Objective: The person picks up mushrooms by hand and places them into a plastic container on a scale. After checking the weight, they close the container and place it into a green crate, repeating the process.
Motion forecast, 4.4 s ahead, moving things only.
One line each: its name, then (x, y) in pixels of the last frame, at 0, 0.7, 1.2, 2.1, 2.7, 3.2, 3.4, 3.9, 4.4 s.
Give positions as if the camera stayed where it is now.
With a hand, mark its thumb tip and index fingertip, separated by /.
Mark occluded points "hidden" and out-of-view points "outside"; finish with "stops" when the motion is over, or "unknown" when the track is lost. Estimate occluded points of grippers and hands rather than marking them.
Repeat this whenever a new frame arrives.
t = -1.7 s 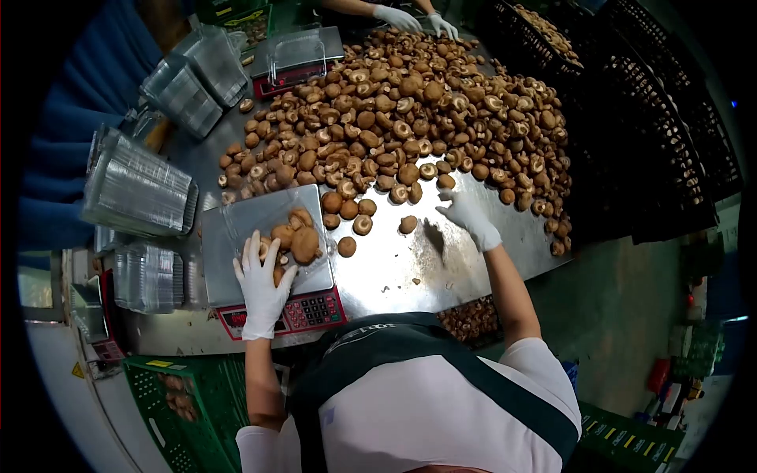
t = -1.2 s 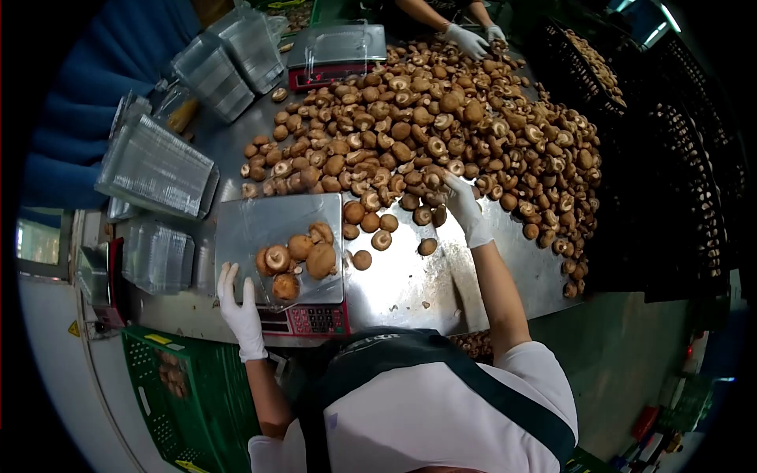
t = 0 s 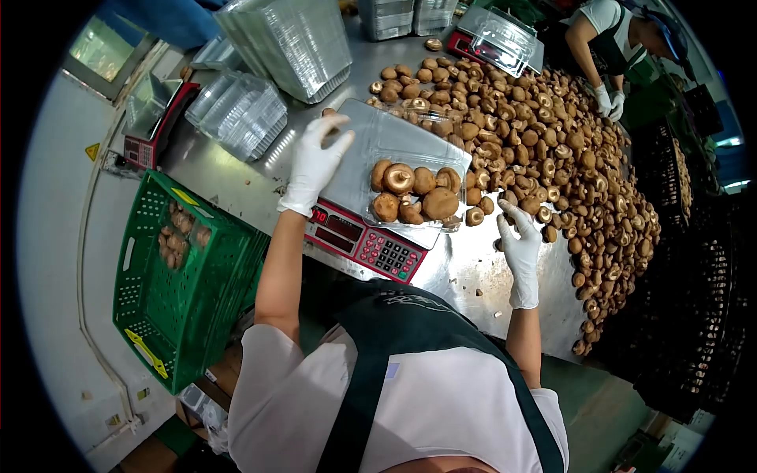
brown shiitake mushroom: (410, 213) (430, 221) (400, 271) (460, 287) (462, 287) (460, 293) stops
brown shiitake mushroom: hidden hidden hidden (532, 166) (525, 180) (445, 185) (409, 209) stops
left hand: (348, 136)/(344, 120) (425, 191)/(414, 210) (355, 179)/(361, 189) (460, 296)/(459, 279) (465, 290)/(463, 282) (438, 297)/(446, 282) (368, 226)/(376, 209) (365, 104)/(359, 101) (368, 175)/(366, 146)
right hand: (500, 219)/(502, 204) (463, 235)/(476, 196) (465, 264)/(464, 258) (527, 168)/(534, 160) (543, 190)/(525, 172) (457, 194)/(465, 160) (419, 231)/(414, 218) (499, 209)/(500, 199) (489, 200)/(489, 187)

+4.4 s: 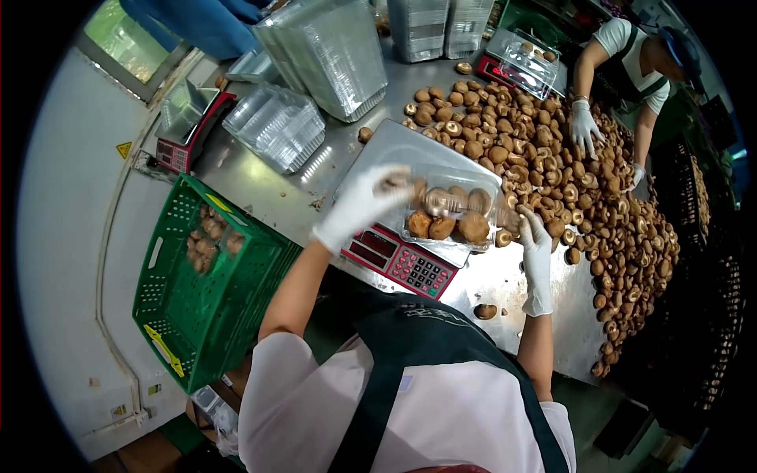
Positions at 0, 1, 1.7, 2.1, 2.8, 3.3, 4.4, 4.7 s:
clear plastic clamshell container: (450, 213) (343, 222) (227, 281) (175, 242) hidden hidden hidden hidden
clear plastic clamshell container: hidden hidden hidden (256, 123) (278, 126) (378, 157) (409, 183) (409, 183)
brown shiitake mushroom: (485, 311) (485, 311) (485, 311) (485, 311) (485, 311) (510, 304) hidden hidden
brown shiitake mushroom: hidden hidden hidden hidden hidden hidden (556, 213) (586, 282)
left hand: (408, 193)/(406, 166) (310, 245)/(307, 219) (217, 268)/(211, 273) (255, 133)/(249, 123) (272, 123)/(270, 125) (371, 192)/(377, 183) (514, 258)/(518, 228) (507, 279)/(514, 258)
right hand: (517, 221)/(518, 209) (395, 268)/(400, 256) (374, 263)/(373, 262) (401, 280)/(402, 276) (459, 310)/(458, 307) (484, 309)/(498, 301) (544, 224)/(550, 215) (585, 279)/(588, 274)

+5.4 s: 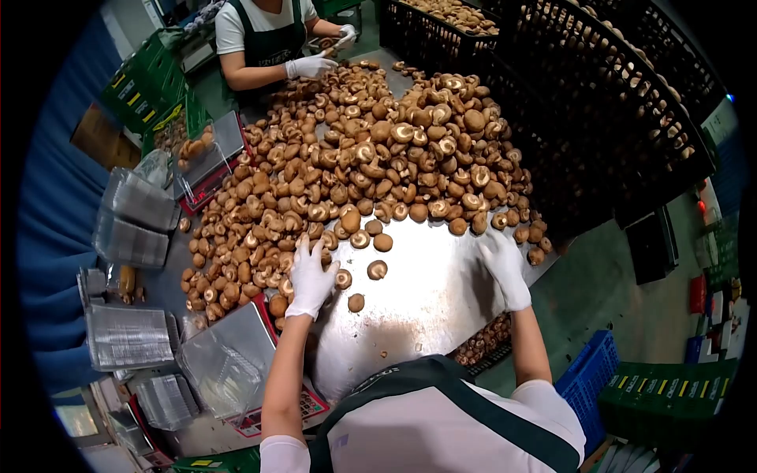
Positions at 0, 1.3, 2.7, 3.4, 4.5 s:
left hand: (336, 264)/(320, 241) (354, 251)/(347, 216) (345, 360)/(335, 341) (354, 334)/(351, 302) (353, 339)/(341, 330)
right hand: (481, 245)/(487, 233) (353, 243)/(355, 217) (390, 292)/(383, 274) (402, 305)/(400, 281) (398, 318)/(406, 305)

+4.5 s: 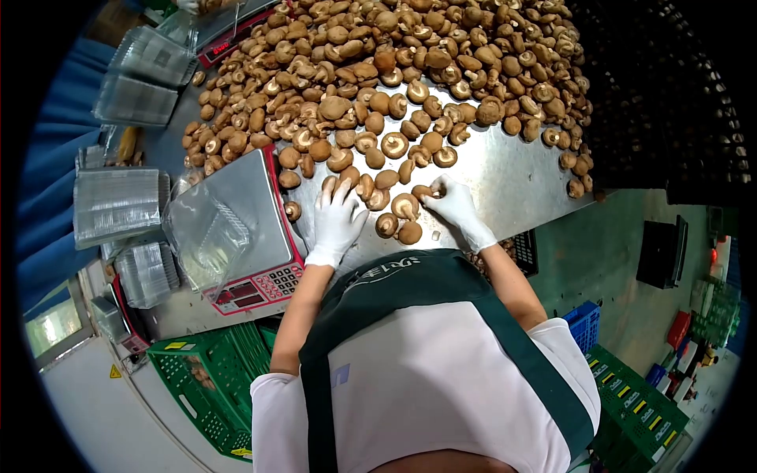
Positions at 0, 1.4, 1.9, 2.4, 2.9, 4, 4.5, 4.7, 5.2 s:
brown shiitake mushroom: (422, 193) (451, 140) (432, 139) (444, 150) (465, 153) stops
handful of brown mushrooms: hidden hidden hidden hidden hidden (384, 213) (368, 170) stops
left hand: (367, 211)/(355, 198) (358, 205)/(349, 179) (382, 155)/(377, 134) (371, 133)/(367, 119) (341, 178)/(341, 164) (370, 242)/(329, 194) (376, 198)/(344, 149) (381, 203)/(357, 161) (380, 205)/(364, 167)
right hand: (422, 199)/(433, 189) (436, 147)/(435, 134) (425, 144)/(418, 127) (430, 152)/(427, 144) (450, 186)/(441, 165) (412, 240)/(420, 179) (383, 186)/(378, 131) (393, 198)/(379, 144) (385, 191)/(378, 147)

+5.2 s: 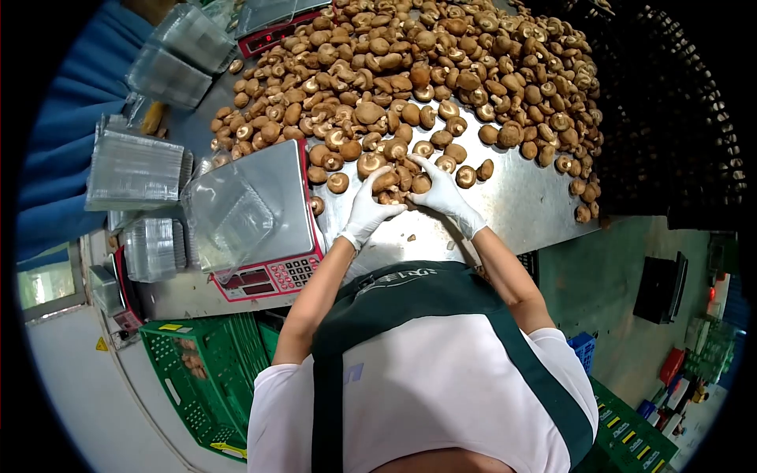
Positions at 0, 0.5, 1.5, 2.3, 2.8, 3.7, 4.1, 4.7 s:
handful of brown mushrooms: (396, 177) (286, 194) (214, 230) (250, 229) stops
brown shiitake mushroom: hidden hidden hidden (448, 241) (455, 177) hidden hidden hidden
brown shiitake mushroom: hidden hidden hidden hidden hidden (289, 173) (254, 228) (254, 228)
left hand: (405, 208)/(392, 171) (302, 230)/(272, 185) (197, 229)/(185, 211) (170, 245)/(162, 233) (243, 230)/(216, 203) (197, 250)/(181, 239) (192, 253)/(179, 242) (184, 249)/(172, 242)
right hand: (410, 196)/(408, 155) (307, 204)/(297, 154) (208, 248)/(204, 199) (443, 239)/(452, 239) (429, 193)/(441, 185) (275, 176)/(265, 164) (273, 199)/(260, 188) (367, 159)/(364, 146)

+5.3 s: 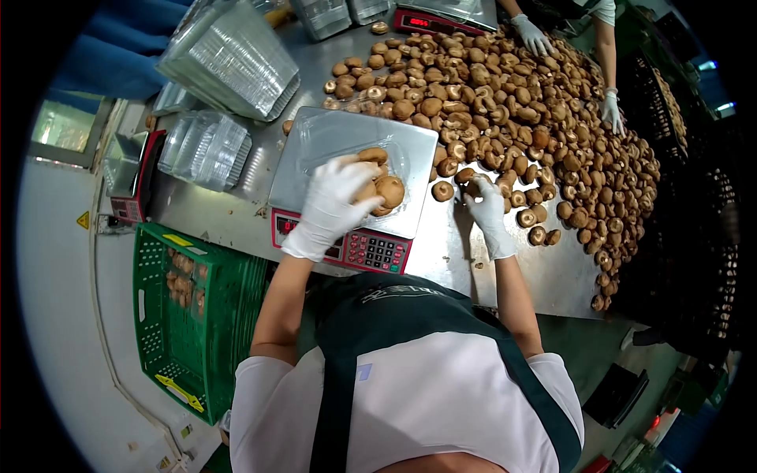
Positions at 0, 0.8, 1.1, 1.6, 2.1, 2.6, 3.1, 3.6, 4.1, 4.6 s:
brown shiitake mushroom: (475, 187) (498, 262) (539, 305) hidden hidden hidden hidden hidden hidden hidden
brown shiitake mushroom: hidden hidden hidden (547, 180) (549, 179) (429, 147) (379, 168) stops
left hand: (376, 200)/(376, 169) (408, 200)/(412, 157) (390, 196)/(393, 159) (402, 193)/(406, 177) (395, 199)/(402, 170) (363, 188)/(359, 164) (280, 185)/(272, 169) (261, 181)/(253, 167) (267, 184)/(259, 170) (287, 167)/(284, 152)
right hand: (465, 196)/(472, 179) (494, 272)/(495, 257) (535, 309)/(541, 301) (544, 183)/(554, 182) (564, 178)/(559, 165) (436, 151)/(425, 127) (421, 165)/(421, 146) (396, 190)/(394, 180) (454, 232)/(455, 237) (487, 232)/(498, 232)

